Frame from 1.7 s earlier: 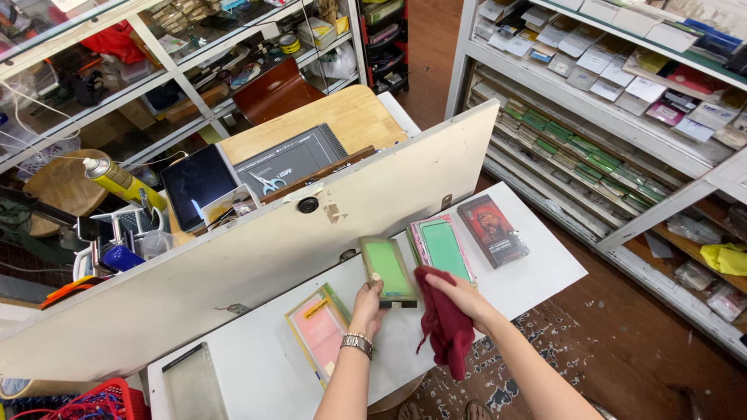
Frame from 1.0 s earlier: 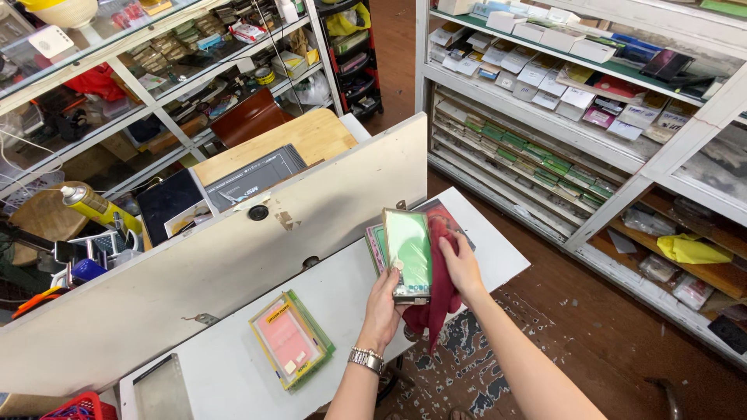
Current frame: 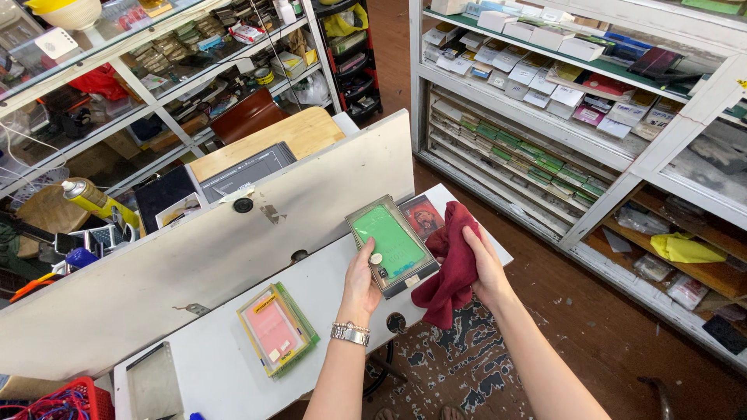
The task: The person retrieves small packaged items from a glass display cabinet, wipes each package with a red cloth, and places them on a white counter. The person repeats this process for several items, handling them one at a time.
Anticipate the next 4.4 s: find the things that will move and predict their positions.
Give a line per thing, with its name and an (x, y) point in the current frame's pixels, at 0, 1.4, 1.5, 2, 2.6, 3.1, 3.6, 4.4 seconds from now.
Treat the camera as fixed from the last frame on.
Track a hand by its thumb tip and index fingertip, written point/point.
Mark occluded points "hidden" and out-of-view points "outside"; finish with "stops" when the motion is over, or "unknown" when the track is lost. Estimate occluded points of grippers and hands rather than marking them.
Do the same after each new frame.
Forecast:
red cloth: (451, 266) (386, 252) (386, 243) (398, 296) (355, 308) stops
green phone case in dark-edged clear package: (391, 245) (405, 300) (400, 301) (325, 292) (323, 284) (327, 282) (319, 281) (317, 280)
package stack topped by mint case in pink box: (367, 236) (367, 236) (367, 236) (367, 236) (367, 236) (367, 236) (367, 236) (382, 243)
left hand: (370, 239)/(384, 235) (388, 280)/(395, 267) (387, 287)/(395, 270) (309, 289)/(315, 279) (309, 284)/(304, 276) (280, 306)/(282, 305) (305, 294)/(309, 290) (374, 249)/(370, 256)
right hand: (468, 230)/(461, 218) (388, 249)/(386, 226) (381, 246)/(381, 227) (373, 257)/(370, 261) (340, 283)/(336, 283) (336, 283)/(343, 272) (349, 268)/(355, 258) (396, 252)/(401, 254)

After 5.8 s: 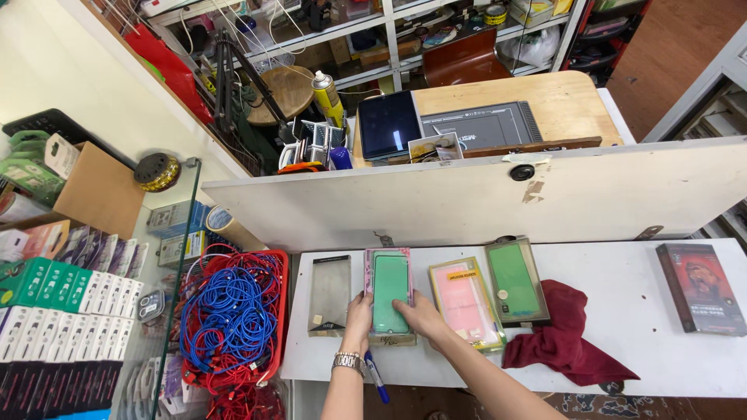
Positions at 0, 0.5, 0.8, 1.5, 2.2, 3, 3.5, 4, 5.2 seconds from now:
green phone case in dark-edged clear package: (515, 280) (515, 280) (509, 276) (518, 286) (505, 285) (497, 283) (517, 270) (497, 288) (492, 292)
pink phone case in yellow-edged package: (463, 303) (463, 303) (459, 301) (439, 269) (449, 279) (444, 285) (449, 285) (473, 297) (472, 308)
stack of pink cases in green packages: hidden hidden (486, 323) (454, 284) (470, 294) (479, 297) (485, 303) (446, 285) (431, 269)
left hand: (369, 294)/(375, 290) (378, 290)/(367, 276) (429, 296)/(418, 280) (419, 279)/(424, 280) (432, 288)/(435, 288) (428, 296)/(426, 293) (432, 300)/(426, 291) (447, 295)/(445, 289) (423, 279)/(405, 272)
right hand: (397, 303)/(403, 296) (438, 272)/(438, 266) (511, 289)/(505, 292) (516, 250)/(506, 257) (529, 295)/(534, 283) (505, 303)/(529, 293) (539, 282)/(549, 275) (515, 299)/(513, 288) (514, 302)/(508, 297)

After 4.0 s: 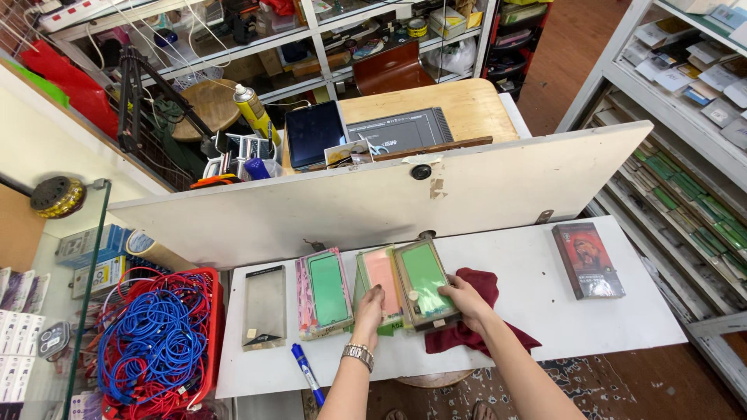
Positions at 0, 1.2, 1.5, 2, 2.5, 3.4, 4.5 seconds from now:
green phone case in dark-edged clear package: (425, 280) (422, 284) (381, 287) hidden hidden hidden hidden
stack of pink cases in green packages: (378, 283) (358, 270) (335, 280) (375, 294) (379, 293) hidden hidden
left hand: (380, 293)/(381, 288) (353, 281)/(337, 276) (325, 288)/(316, 284) (358, 298)/(341, 286) (457, 305)/(461, 301) outside outside
right hand: (439, 288)/(439, 278) (440, 291)/(436, 288) (400, 289)/(418, 272) (397, 302)/(401, 290) (497, 312)/(489, 301) outside outside

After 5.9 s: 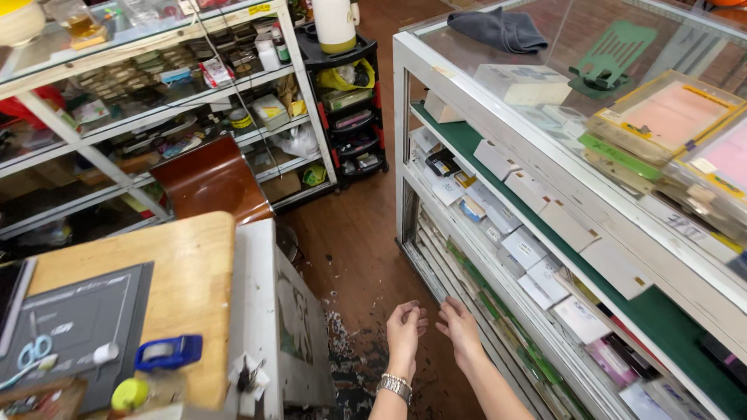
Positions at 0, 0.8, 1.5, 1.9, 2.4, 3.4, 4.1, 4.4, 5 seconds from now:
clear yellow-edged case package: hidden hidden hidden (455, 246) (448, 253) (395, 264) (384, 381) outside outside
pink phone case in clear package with yellow sticker: hidden hidden hidden hidden hidden (401, 301) outside outside outside
stack of case packages with green-labelled base: hidden (457, 252) (457, 252) (441, 258) (440, 271) (407, 313) outside outside outside
left hand: (415, 308)/(418, 302) (439, 266)/(441, 263) (436, 262)/(437, 260) (424, 257)/(423, 254) (436, 252)/(424, 255) (364, 268)/(365, 271) (355, 397)/(356, 378) outside outside
right hand: (445, 305)/(446, 299) (463, 269)/(461, 267) (459, 260)/(458, 259) (443, 268)/(441, 269) (460, 266)/(456, 266) (416, 289)/(413, 289) (421, 408)/(408, 385) outside outside

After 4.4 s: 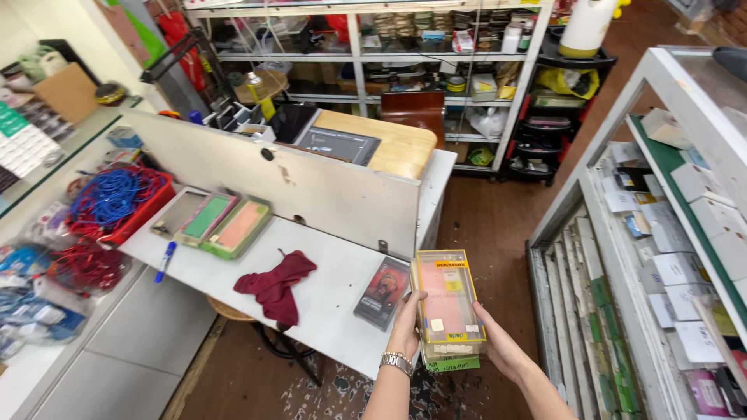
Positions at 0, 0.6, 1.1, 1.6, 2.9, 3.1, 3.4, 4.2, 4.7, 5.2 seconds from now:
red cloth: (277, 286) (277, 286) (316, 275) (346, 295) (334, 273) (333, 269) (334, 266) (336, 244) (345, 229) (347, 283)
clear yellow-edged case package: (447, 297) (263, 292) (214, 280) (257, 256) (275, 220) (276, 215) (265, 213) (229, 268) (230, 236) (246, 212)
pink phone case in clear package with yellow sticker: (451, 348) (272, 341) (218, 326) (247, 298) (261, 230) stops
stack of case packages with green-labelled base: (452, 363) (253, 355) (194, 332) (224, 296) (198, 262) stops
left hand: (423, 295)/(417, 293) (239, 289)/(254, 289) (193, 277)/(205, 278) (243, 254)/(248, 258) (276, 231)/(293, 234) (278, 227)/(294, 232) (271, 226)/(290, 228) (246, 258)/(278, 232) (240, 235)/(271, 212) (249, 208)/(268, 206)
right hand: (476, 305)/(458, 310) (313, 292)/(309, 302) (261, 310)/(262, 273) (320, 278)/(337, 269) (248, 249)/(261, 245) (246, 254)/(259, 242) (255, 249)/(266, 245) (264, 235)/(276, 217) (273, 227)/(281, 213) (307, 255)/(310, 250)

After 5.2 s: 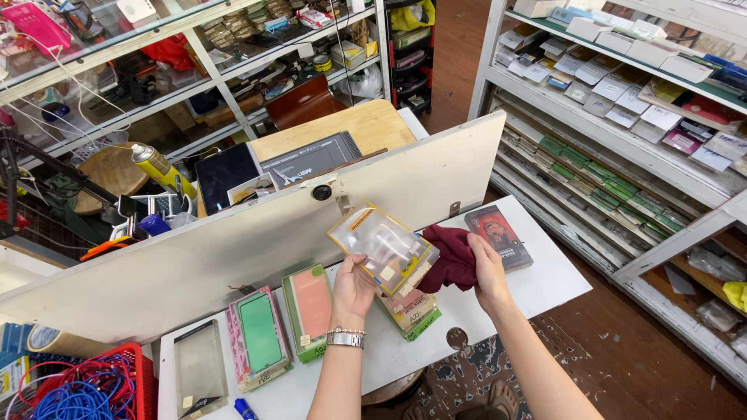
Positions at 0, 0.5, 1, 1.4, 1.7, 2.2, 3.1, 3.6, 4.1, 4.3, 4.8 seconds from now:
red cloth: (451, 259) (450, 247) (446, 277) (454, 279) (457, 277) (461, 267) (431, 287) (427, 245) (430, 253) (441, 250) (449, 267)
clear yellow-edged case package: (383, 250) (375, 247) (382, 251) (355, 289) (357, 301) (366, 287) (351, 292) stops
pink phone case in clear package with yellow sticker: (409, 303) (409, 303) (409, 303) (409, 303) (409, 303) (409, 303) (405, 247) (445, 229) (441, 234) (427, 245) (401, 259)
left hand: (360, 252)/(370, 238) (368, 258)/(351, 231) (373, 265)/(357, 237) (345, 288)/(326, 273) (349, 302)/(323, 281) (356, 295)/(332, 271) (404, 284)/(396, 277) (402, 269)/(398, 257) (386, 255)/(382, 243) (384, 257)/(372, 244) (378, 263)/(364, 254)
right hand: (474, 237)/(460, 236) (458, 244)/(462, 230) (461, 256)/(445, 257) (480, 253)/(469, 255) (485, 250)/(473, 251) (488, 242)/(477, 243) (431, 296)/(426, 275) (440, 257)/(436, 243) (438, 280)/(433, 258) (434, 274)/(433, 253) (449, 266)/(447, 241)

